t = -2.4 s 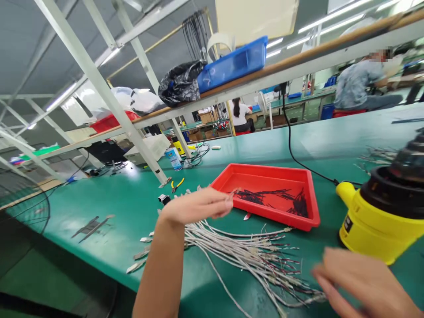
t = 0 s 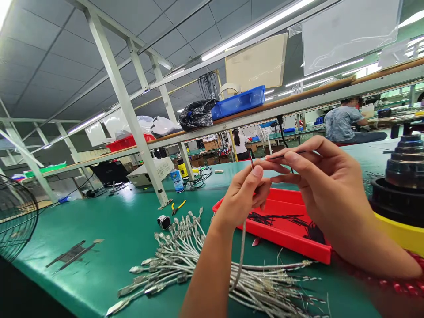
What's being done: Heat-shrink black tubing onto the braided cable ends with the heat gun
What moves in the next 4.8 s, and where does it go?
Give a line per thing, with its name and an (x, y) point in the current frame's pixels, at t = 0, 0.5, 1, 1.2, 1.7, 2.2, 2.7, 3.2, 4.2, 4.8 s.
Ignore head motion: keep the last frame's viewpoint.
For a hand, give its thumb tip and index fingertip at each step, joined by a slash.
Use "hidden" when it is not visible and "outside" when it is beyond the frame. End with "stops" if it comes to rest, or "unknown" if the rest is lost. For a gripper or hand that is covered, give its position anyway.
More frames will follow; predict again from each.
braided silver cable: (243, 240) (237, 240) (233, 243) (229, 249) (230, 249) (240, 243) (245, 239) (231, 232) (239, 239) (239, 238)
black heat-shrink tube piece: (275, 157) (271, 159) (272, 162) (267, 168) (278, 174) (282, 162) (268, 172) (275, 155) (262, 169) (279, 174)
left hand: (261, 165)/(280, 174) (257, 168)/(279, 178) (264, 171)/(281, 179) (258, 169)/(272, 198) (264, 174)/(262, 197) (264, 168)/(266, 190) (254, 160)/(271, 189) (266, 171)/(269, 183) (257, 160)/(266, 173) (257, 157)/(268, 174)
right hand: (284, 152)/(294, 159) (277, 155)/(289, 160) (279, 158)/(289, 163) (270, 167)/(279, 168) (277, 179)/(276, 157) (268, 174)/(274, 168) (259, 174)/(265, 177) (267, 171)/(272, 172) (263, 177)/(266, 186) (263, 176)/(261, 178)

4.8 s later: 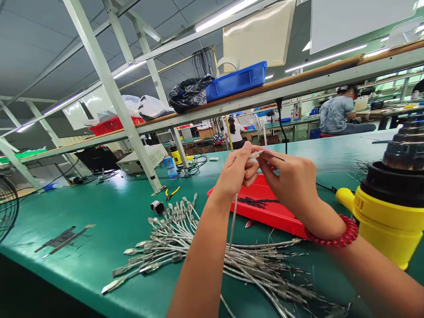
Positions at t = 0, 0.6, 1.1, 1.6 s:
black heat-shrink tube piece: (276, 157) (274, 144) (283, 137) (283, 138)
left hand: (256, 136)/(266, 156) (264, 143)/(256, 165) stops
right hand: (259, 159)/(257, 163) (265, 147)/(267, 146) (268, 144)/(270, 143) (270, 144)/(271, 143)

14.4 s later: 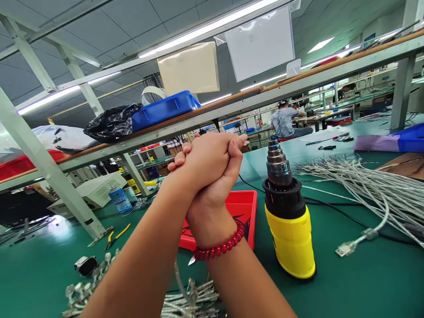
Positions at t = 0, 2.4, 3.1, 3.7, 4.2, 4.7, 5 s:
braided silver cable: hidden hidden (178, 275) (170, 284) (61, 303) outside outside
black heat-shrink tube piece: hidden hidden (261, 132) hidden hidden (111, 189) (86, 207)

